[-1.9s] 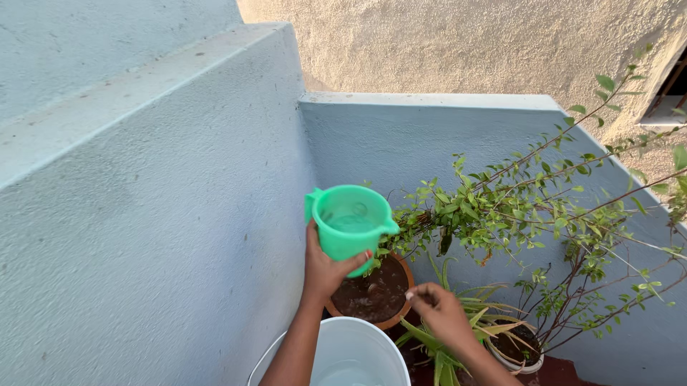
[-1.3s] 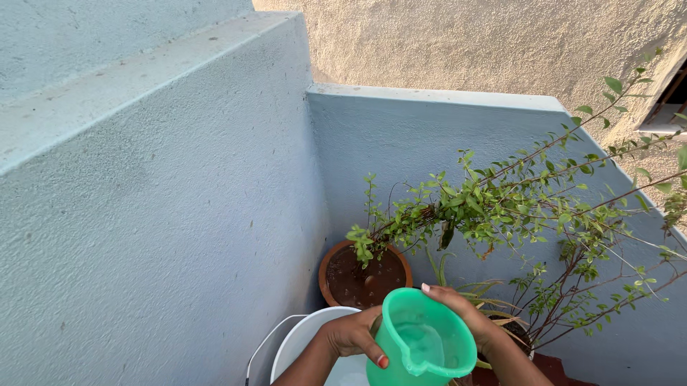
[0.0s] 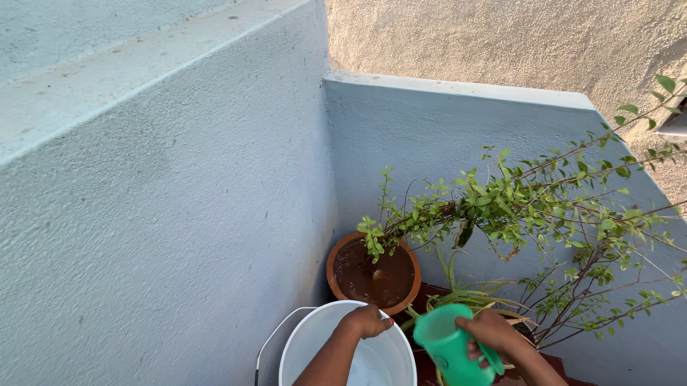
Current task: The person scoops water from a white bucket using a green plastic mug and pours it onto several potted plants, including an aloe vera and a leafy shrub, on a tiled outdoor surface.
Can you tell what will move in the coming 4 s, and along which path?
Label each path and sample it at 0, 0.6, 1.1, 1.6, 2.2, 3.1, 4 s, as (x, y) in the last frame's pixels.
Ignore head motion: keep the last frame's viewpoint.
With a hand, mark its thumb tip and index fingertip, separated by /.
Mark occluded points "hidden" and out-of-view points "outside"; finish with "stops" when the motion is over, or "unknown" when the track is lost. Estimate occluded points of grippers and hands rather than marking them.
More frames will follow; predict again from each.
green plastic mug: (454, 345) (447, 297) (454, 300) (481, 300) (515, 327) (451, 304) (441, 307)
left hand: (393, 323)/(378, 323) (386, 321)/(372, 311) (397, 319)/(388, 303) (388, 310)/(379, 297) (392, 309)/(385, 299) (368, 310)/(365, 301) (369, 308)/(364, 298)
right hand: (456, 320)/(464, 338) (457, 276)/(463, 301) (454, 292)/(468, 309) (488, 276)/(509, 304) (521, 328)/(534, 328) (460, 309)/(473, 308) (451, 308)/(460, 302)

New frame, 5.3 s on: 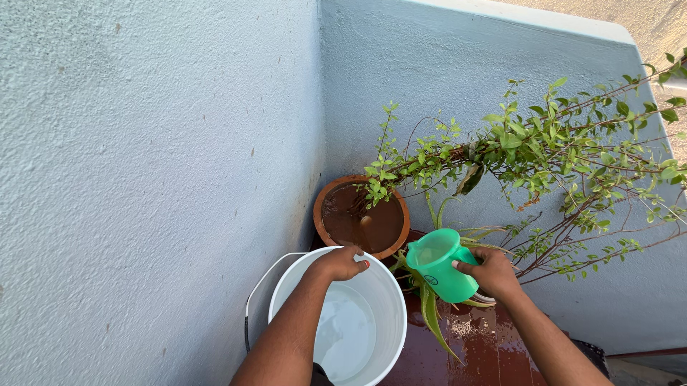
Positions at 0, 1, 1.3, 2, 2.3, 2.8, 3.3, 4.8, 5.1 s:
green plastic mug: (443, 266) (451, 269) (461, 273) (504, 290) (513, 286) (519, 285) (528, 295) (579, 330) (575, 331)
left hand: (365, 266)/(358, 253) (372, 265)/(365, 252) (383, 265)/(375, 251) (412, 270)/(404, 255) (414, 270)/(406, 255) (414, 268)/(406, 254) (415, 275)/(407, 261) (455, 296)/(445, 279) (449, 294)/(439, 279)
right hand: (455, 265)/(465, 257) (464, 269)/(472, 265) (474, 274)/(479, 266) (520, 289)/(526, 286) (530, 284)/(534, 281) (537, 286)/(545, 280) (546, 295)/(553, 295) (605, 319)/(605, 340) (595, 321)/(605, 341)

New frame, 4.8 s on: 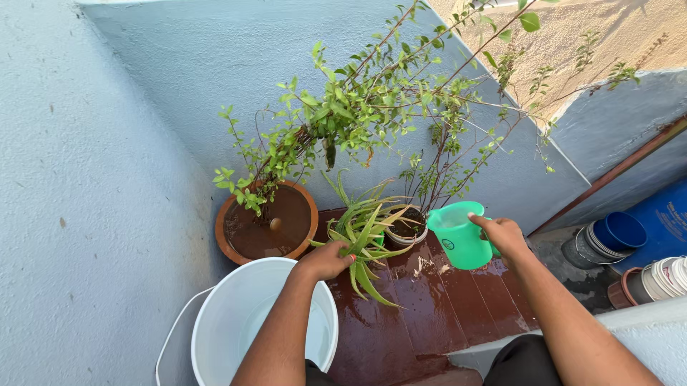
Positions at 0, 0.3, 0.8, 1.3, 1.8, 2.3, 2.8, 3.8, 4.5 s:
green plastic mug: (460, 235) (459, 236) (452, 238) (454, 236) (455, 236) (453, 237) (451, 238) (444, 243) (437, 244)
left hand: (353, 258)/(344, 245) (349, 259)/(340, 248) (346, 257)/(338, 248) (347, 255)/(339, 246) (361, 246)/(367, 227) (360, 247)/(370, 233) stops
right hand: (473, 217)/(481, 232) (468, 222)/(482, 233) (461, 223)/(473, 232) (458, 222)/(471, 233) (457, 223)/(472, 233) (458, 223)/(470, 234) (455, 224)/(470, 236) (446, 231)/(464, 242) (439, 233)/(457, 245)

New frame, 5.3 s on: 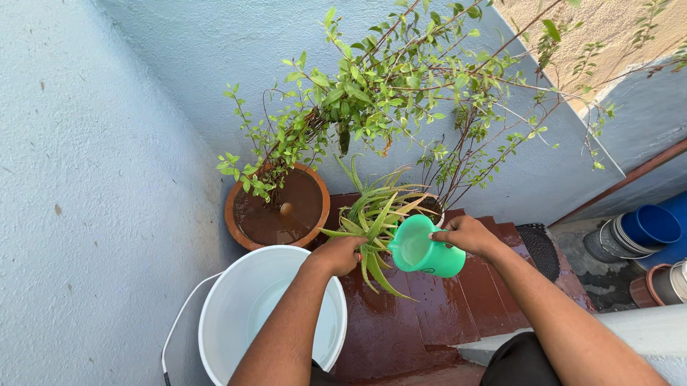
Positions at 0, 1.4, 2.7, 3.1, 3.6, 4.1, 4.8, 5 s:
green plastic mug: (427, 247) (412, 261) (407, 270) (400, 253) (404, 263) (402, 258) (408, 234) (413, 223)
left hand: (360, 258)/(367, 239) (360, 257)/(362, 238) (354, 254)/(357, 239) (349, 253)/(350, 234) unknown
right hand: (434, 239)/(447, 240) (426, 272)/(433, 257) (416, 274)/(422, 257) (411, 255)/(420, 244) (415, 264)/(422, 249) (413, 262)/(422, 248) (415, 235)/(426, 222) (420, 220)/(435, 208)

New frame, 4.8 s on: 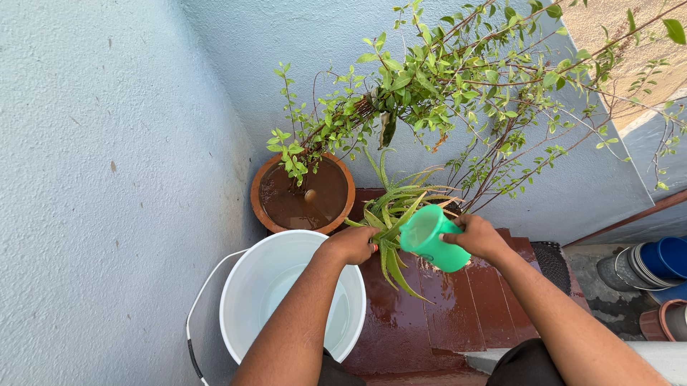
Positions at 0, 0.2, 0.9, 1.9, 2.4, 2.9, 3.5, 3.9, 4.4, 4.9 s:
green plastic mug: (435, 238) (440, 227) (458, 211) (384, 210) (378, 211) (379, 211) (403, 196) (405, 202) stops
left hand: (375, 247)/(377, 231) (375, 247)/(378, 231) (364, 244)/(373, 231) (314, 248)/(318, 233) (310, 250)/(317, 231) (309, 249)/(315, 233) (311, 249)/(316, 230) (318, 249)/(318, 232) stops
right hand: (442, 240)/(454, 228) (449, 225)/(465, 215) (471, 205)/(485, 195) (394, 204)/(405, 187) (389, 206)/(398, 188) (388, 204)/(398, 187) (417, 190)/(430, 176) (417, 191)/(429, 179) stops

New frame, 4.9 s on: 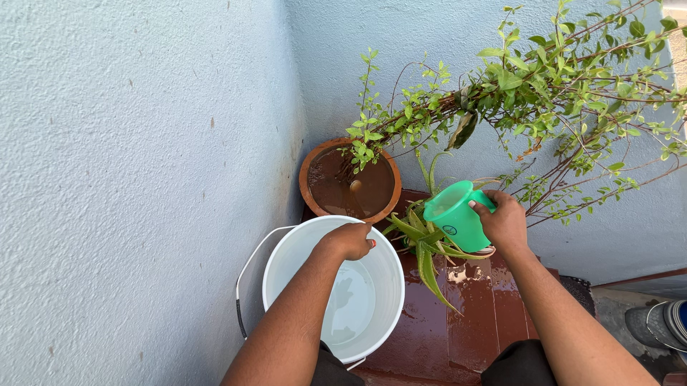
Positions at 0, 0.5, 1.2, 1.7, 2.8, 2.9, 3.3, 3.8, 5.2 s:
green plastic mug: (459, 216) (464, 216) (472, 219) (479, 221) (508, 237) (509, 237) (523, 239) (505, 240) (489, 250)
left hand: (371, 243)/(366, 227) (374, 242)/(370, 225) (380, 244)/(375, 226) (386, 245)/(380, 225) (409, 247)/(404, 233) (411, 246)/(408, 229) (421, 247)/(413, 236) (420, 249)/(413, 230) (417, 252)/(412, 229)
right hand: (472, 204)/(486, 194) (476, 205)/(490, 196) (485, 208)/(500, 199) (492, 209)/(507, 200) (522, 225)/(537, 217) (525, 226)/(538, 218) (539, 230)/(555, 224) (523, 232)/(538, 223) (500, 244)/(514, 230)

